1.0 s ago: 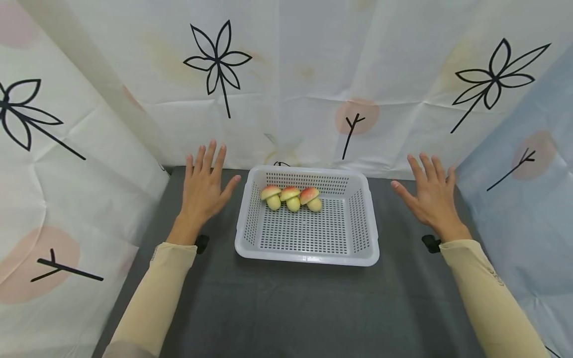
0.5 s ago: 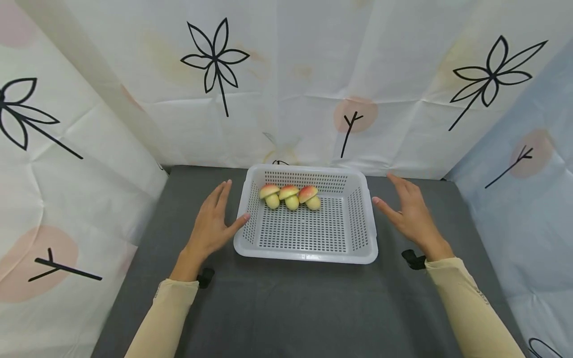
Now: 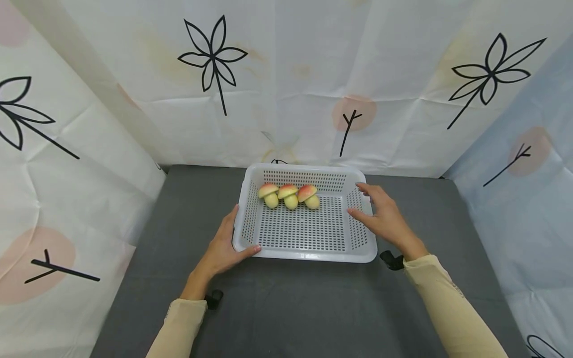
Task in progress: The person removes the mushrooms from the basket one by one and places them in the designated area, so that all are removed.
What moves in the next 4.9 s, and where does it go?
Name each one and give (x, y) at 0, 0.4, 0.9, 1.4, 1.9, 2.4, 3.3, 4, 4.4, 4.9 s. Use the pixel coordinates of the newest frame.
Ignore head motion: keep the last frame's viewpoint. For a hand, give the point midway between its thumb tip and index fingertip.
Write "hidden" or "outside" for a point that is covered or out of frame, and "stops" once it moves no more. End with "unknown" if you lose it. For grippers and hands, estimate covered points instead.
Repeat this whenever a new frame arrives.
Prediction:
toy mushroom with red and yellow cap: (309, 196) (309, 196) (309, 196) (309, 196) (308, 197) (308, 196) (320, 188) (355, 186) (375, 188) (393, 189)
right hand: (352, 198) (327, 197) (309, 198) (306, 199) (306, 199) (307, 198) (317, 190) (353, 189) (373, 190) (392, 191)

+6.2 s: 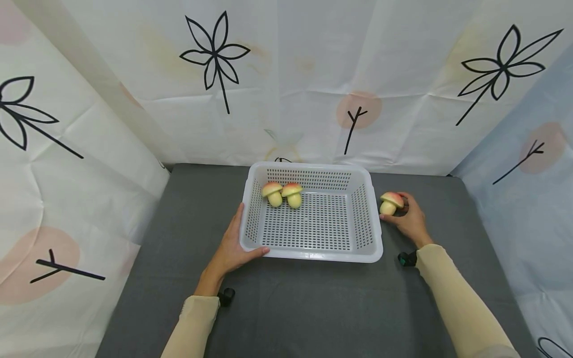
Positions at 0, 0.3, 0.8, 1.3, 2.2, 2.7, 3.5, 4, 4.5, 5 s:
right hand: (392, 205) (392, 205) (392, 204) (392, 204) (393, 204) (399, 203) (392, 189) (357, 184) (321, 188) (302, 193)

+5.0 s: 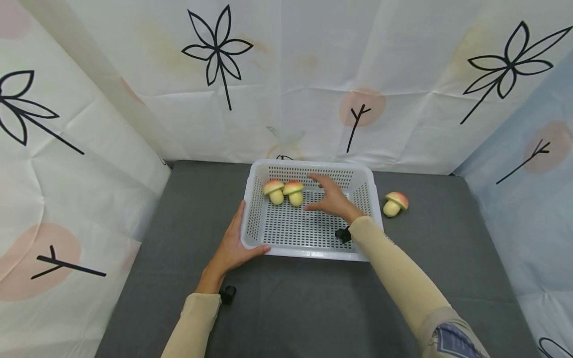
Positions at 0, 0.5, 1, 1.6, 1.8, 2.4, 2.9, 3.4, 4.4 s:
toy mushroom with red and yellow cap: (295, 193) (295, 193) (294, 194) (297, 195) (296, 194) (296, 194) (297, 192) (302, 189) (330, 187)
right hand: (304, 192) (296, 194) (296, 198) (293, 196) (293, 196) (292, 195) (292, 194) (298, 191) (327, 190)

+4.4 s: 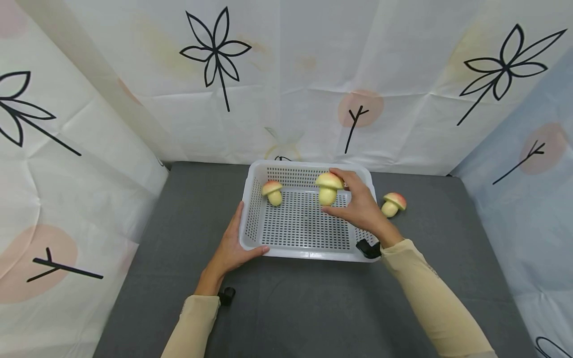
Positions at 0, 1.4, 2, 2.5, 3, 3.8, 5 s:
toy mushroom with red and yellow cap: (329, 188) (395, 192) (417, 198) (424, 204) (422, 208) (418, 209) (416, 207)
right hand: (325, 191) (393, 193) (416, 197) (424, 203) (422, 208) (419, 208) (417, 207)

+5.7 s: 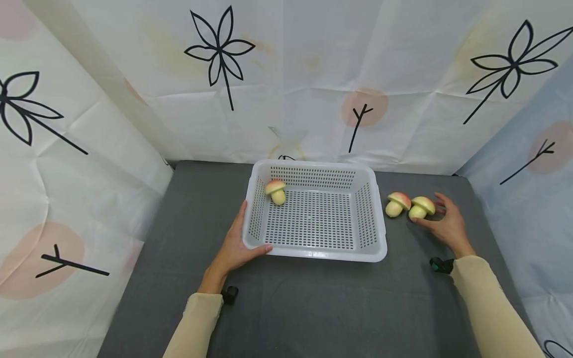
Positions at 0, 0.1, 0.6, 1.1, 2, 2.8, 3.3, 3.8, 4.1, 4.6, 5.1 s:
right hand: (426, 206) (427, 205) (427, 200) (417, 193) (381, 186) (340, 185) (310, 187) (290, 190) (280, 192) (271, 196) (272, 199)

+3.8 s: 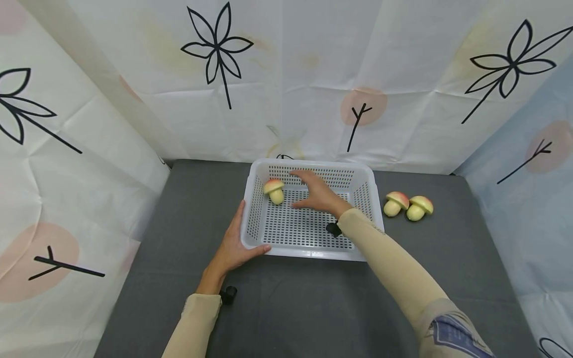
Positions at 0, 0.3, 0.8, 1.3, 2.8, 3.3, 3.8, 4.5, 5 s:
toy mushroom with red and yellow cap: (275, 191) (275, 191) (274, 192) (274, 197) (277, 193) (282, 187) (296, 185) (323, 185) (346, 184)
right hand: (288, 190) (279, 192) (270, 196) (270, 199) (274, 194) (281, 190) (294, 187) (320, 187) (344, 186)

